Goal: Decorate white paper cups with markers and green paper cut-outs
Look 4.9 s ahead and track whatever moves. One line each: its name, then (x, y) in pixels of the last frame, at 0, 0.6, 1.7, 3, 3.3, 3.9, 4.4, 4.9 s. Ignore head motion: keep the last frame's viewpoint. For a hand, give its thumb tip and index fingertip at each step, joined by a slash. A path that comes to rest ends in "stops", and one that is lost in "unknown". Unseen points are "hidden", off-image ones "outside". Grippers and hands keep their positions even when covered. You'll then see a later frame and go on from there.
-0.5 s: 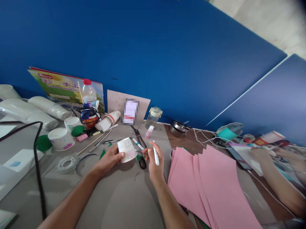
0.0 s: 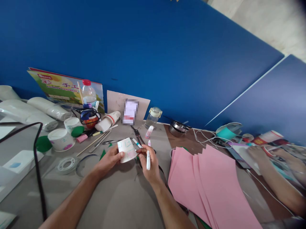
white marker with pink tip: (149, 155) (152, 160) (153, 161) (148, 162) (149, 162) (152, 159) (148, 161) (153, 156)
right hand: (142, 154)/(142, 145) (149, 156)/(143, 156) (149, 156)/(143, 158) (143, 158)/(139, 158) (144, 157)/(139, 158) (148, 155)/(143, 156) (144, 156)/(139, 158) (151, 151)/(146, 154)

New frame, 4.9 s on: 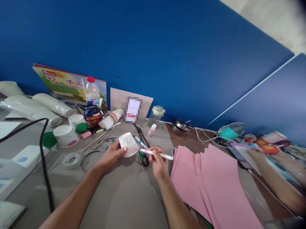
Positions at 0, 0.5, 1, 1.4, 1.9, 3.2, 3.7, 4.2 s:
white paper cup with pink drawing: (129, 145) (129, 145) (131, 146) (131, 147) (132, 147) (134, 151) (139, 148) (141, 149)
white marker with pink tip: (156, 154) (159, 150) (159, 150) (154, 151) (153, 151) (149, 154) (153, 154) (156, 153)
left hand: (128, 147)/(130, 140) (129, 147)/(131, 141) (130, 148)/(131, 144) (130, 148)/(132, 142) (131, 150)/(134, 142) (128, 149)/(133, 141) (134, 153)/(138, 144) (141, 161)/(145, 154)
right hand: (154, 149)/(149, 151) (158, 146)/(154, 143) (155, 146)/(153, 139) (148, 148)/(147, 143) (146, 149)/(146, 143) (144, 151)/(140, 151) (148, 150)/(146, 148) (149, 151)/(148, 146)

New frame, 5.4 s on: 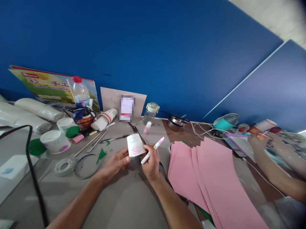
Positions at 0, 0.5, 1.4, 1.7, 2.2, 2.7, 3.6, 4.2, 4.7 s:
white paper cup with pink drawing: (135, 145) (133, 146) (127, 150) stops
white marker with pink tip: (153, 151) (150, 151) (145, 154) (154, 153) (152, 149) (152, 150) (146, 158) stops
left hand: (132, 157)/(137, 153) (126, 153)/(134, 150) (123, 147)/(123, 153) (122, 145)/(123, 148) (123, 146)/(125, 146) stops
right hand: (147, 152)/(143, 147) (145, 153)/(141, 151) (140, 156)/(136, 151) (152, 155)/(149, 142) (145, 148)/(145, 147) (147, 147)/(144, 153) (138, 156)/(135, 156) (139, 157)/(136, 160) (139, 156)/(137, 159)

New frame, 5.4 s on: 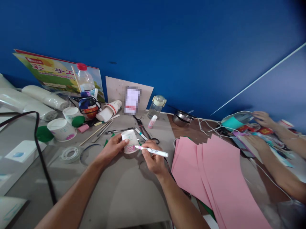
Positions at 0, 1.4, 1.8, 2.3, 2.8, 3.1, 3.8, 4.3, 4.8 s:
left hand: (131, 139)/(132, 138) (132, 141)/(132, 139) (132, 141)/(131, 139) (133, 141)/(130, 140) (133, 141)/(128, 143) stops

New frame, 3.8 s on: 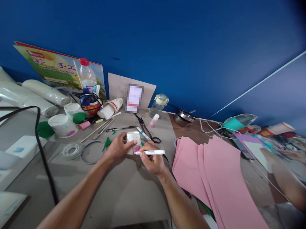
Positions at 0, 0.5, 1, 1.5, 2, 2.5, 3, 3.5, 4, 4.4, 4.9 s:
white marker with pink tip: (150, 153) (151, 152) (152, 151) (152, 150) (154, 149) (156, 147) (155, 147) (153, 146) (154, 145) (154, 146) (152, 146)
right hand: (142, 151)/(140, 154) (143, 151)/(141, 153) (144, 149)/(142, 152) (144, 149)/(141, 151) (145, 148)/(143, 150) (148, 145)/(146, 148) (147, 145)/(145, 148) (146, 144)/(144, 148) (146, 144)/(144, 147) (146, 144)/(143, 147) (144, 145)/(142, 148)

